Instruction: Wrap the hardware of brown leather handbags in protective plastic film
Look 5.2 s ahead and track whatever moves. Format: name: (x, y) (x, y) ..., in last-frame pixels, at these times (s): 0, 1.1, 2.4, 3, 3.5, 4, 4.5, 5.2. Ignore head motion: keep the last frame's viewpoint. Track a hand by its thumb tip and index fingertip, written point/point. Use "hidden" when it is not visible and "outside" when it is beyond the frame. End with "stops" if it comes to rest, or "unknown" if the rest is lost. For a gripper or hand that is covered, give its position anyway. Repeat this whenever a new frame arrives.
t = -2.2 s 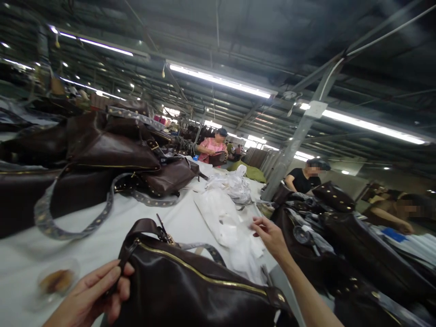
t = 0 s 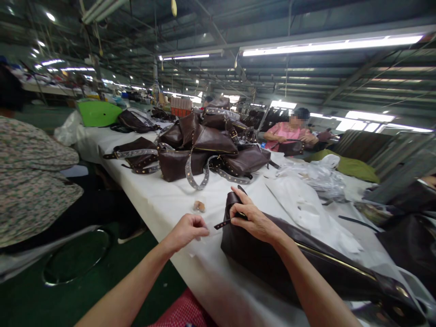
brown leather handbag: (303, 268) (305, 267) (313, 272) (297, 268) (262, 255) (262, 254) (277, 267) (286, 273)
small clear plastic sleeve: (203, 236) (206, 244) (218, 232) (226, 223) (221, 212) (223, 214) (224, 213) hidden
left hand: (208, 234)/(205, 234) (212, 236)/(214, 237) (230, 220)/(229, 226) (227, 211)/(224, 220) (226, 217)/(224, 215) (228, 218)/(226, 212) (225, 218)/(224, 212) unknown
right hand: (232, 220)/(231, 221) (229, 225)/(226, 227) (243, 219)/(231, 214) (243, 218)/(239, 219) (231, 210)/(221, 206) (236, 207)/(228, 207) (229, 214)/(223, 215) (236, 212)/(232, 220)

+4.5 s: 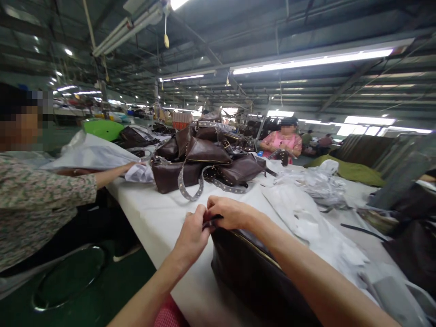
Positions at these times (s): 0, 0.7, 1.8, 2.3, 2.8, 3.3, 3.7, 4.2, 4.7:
brown leather handbag: (259, 280) (266, 286) (274, 290) (266, 290) (264, 288) (293, 300) (287, 259) (276, 268) (273, 266)
small clear plastic sleeve: (208, 223) hidden (211, 222) (214, 222) (221, 229) (227, 219) (224, 210) (211, 248) (212, 254)
right hand: (214, 225)/(208, 226) (218, 222)/(216, 230) (225, 227)/(212, 207) (227, 223)/(218, 211) (226, 228)/(218, 216) (264, 247)/(259, 214) (321, 286)/(303, 243) (278, 299)/(265, 270) (231, 267)/(234, 242)

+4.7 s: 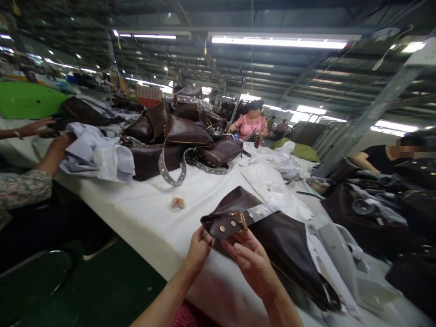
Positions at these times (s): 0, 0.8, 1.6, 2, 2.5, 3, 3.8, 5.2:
brown leather handbag: (267, 236) (273, 237) (284, 238) (284, 235) (286, 233) (281, 226) (270, 229) (265, 234)
small clear plastic sleeve: (206, 236) (203, 239) (207, 243) (207, 243) (207, 243) (207, 243) (207, 243) (207, 222)
left hand: (213, 238)/(214, 232) (207, 248)/(209, 226) (254, 215)/(245, 223) (242, 219)/(240, 219) (239, 215)/(241, 218) (240, 202)/(240, 207) (206, 195)/(206, 191) unknown
right hand: (234, 246)/(232, 222) (233, 229)/(233, 234) (233, 221)/(231, 227) (231, 218)/(231, 218) (254, 201)/(253, 212) (261, 191)/(266, 198) (238, 225)/(229, 219) (211, 219)/(207, 218)

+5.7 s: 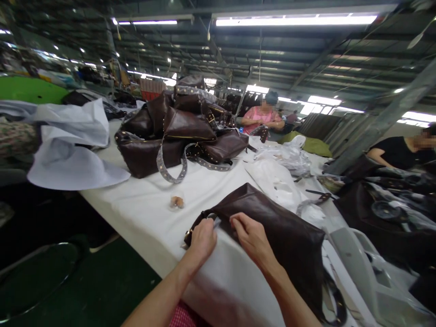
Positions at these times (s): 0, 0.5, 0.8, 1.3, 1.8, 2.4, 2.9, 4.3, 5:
small clear plastic sleeve: (215, 223) (206, 236) (206, 246) (207, 244) (211, 232) (211, 233) (207, 237) (204, 244) (205, 247)
left hand: (209, 231)/(213, 230) (213, 244)/(213, 239) (218, 243)/(216, 247) (219, 233)/(215, 240) (214, 225)/(208, 235) (215, 224)/(210, 232) (214, 232)/(207, 228) (214, 228)/(207, 228) (211, 229)/(207, 235)
right hand: (230, 221)/(224, 221) (212, 226)/(214, 233) (211, 224)/(217, 236) (215, 222)/(220, 230) (216, 222)/(220, 229) (213, 226)/(216, 232) (215, 226)/(216, 233) (211, 228)/(208, 229) (208, 229)/(207, 230)

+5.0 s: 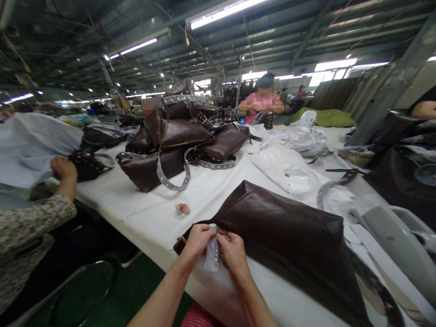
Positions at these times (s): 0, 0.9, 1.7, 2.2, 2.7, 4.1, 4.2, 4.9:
brown leather handbag: (283, 234) (286, 238) (281, 232) (263, 206) (245, 225) (247, 226) stops
small clear plastic sleeve: (213, 252) (211, 248) (212, 244) hidden hidden (297, 326) (298, 326) outside
left hand: (217, 231)/(215, 238) (216, 224)/(215, 234) (216, 230)/(217, 229) (241, 148)/(242, 150) (318, 300)/(328, 298) (289, 298)/(290, 311) (288, 293)/(290, 307) (305, 321)/(290, 310)
right hand: (214, 232)/(214, 234) (218, 234)/(214, 234) (233, 220)/(227, 216) (265, 157)/(260, 161) unknown

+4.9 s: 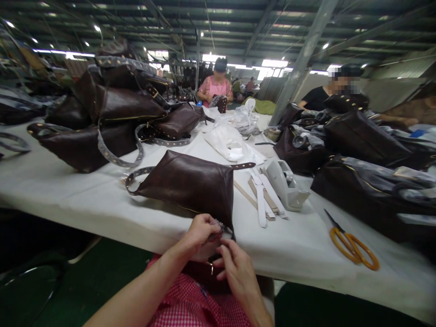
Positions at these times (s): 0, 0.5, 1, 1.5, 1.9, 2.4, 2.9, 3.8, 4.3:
small clear plastic sleeve: (218, 239) (215, 237) (208, 245) (210, 245) (212, 241) (215, 233) (208, 238) (206, 240) (215, 230)
left hand: (222, 229)/(215, 227) (216, 228)/(213, 230) (218, 231)/(214, 235) (218, 233)/(214, 235) (222, 226)/(216, 229) (219, 226)/(213, 227) (214, 222)/(212, 228) (218, 222)/(213, 229) (214, 221)/(216, 225)
right hand: (223, 242)/(219, 239) (221, 233)/(219, 243) (220, 226)/(219, 238) (227, 230)/(224, 226) (226, 232)/(221, 228) (229, 230)/(223, 226) (225, 224)/(217, 225) stops

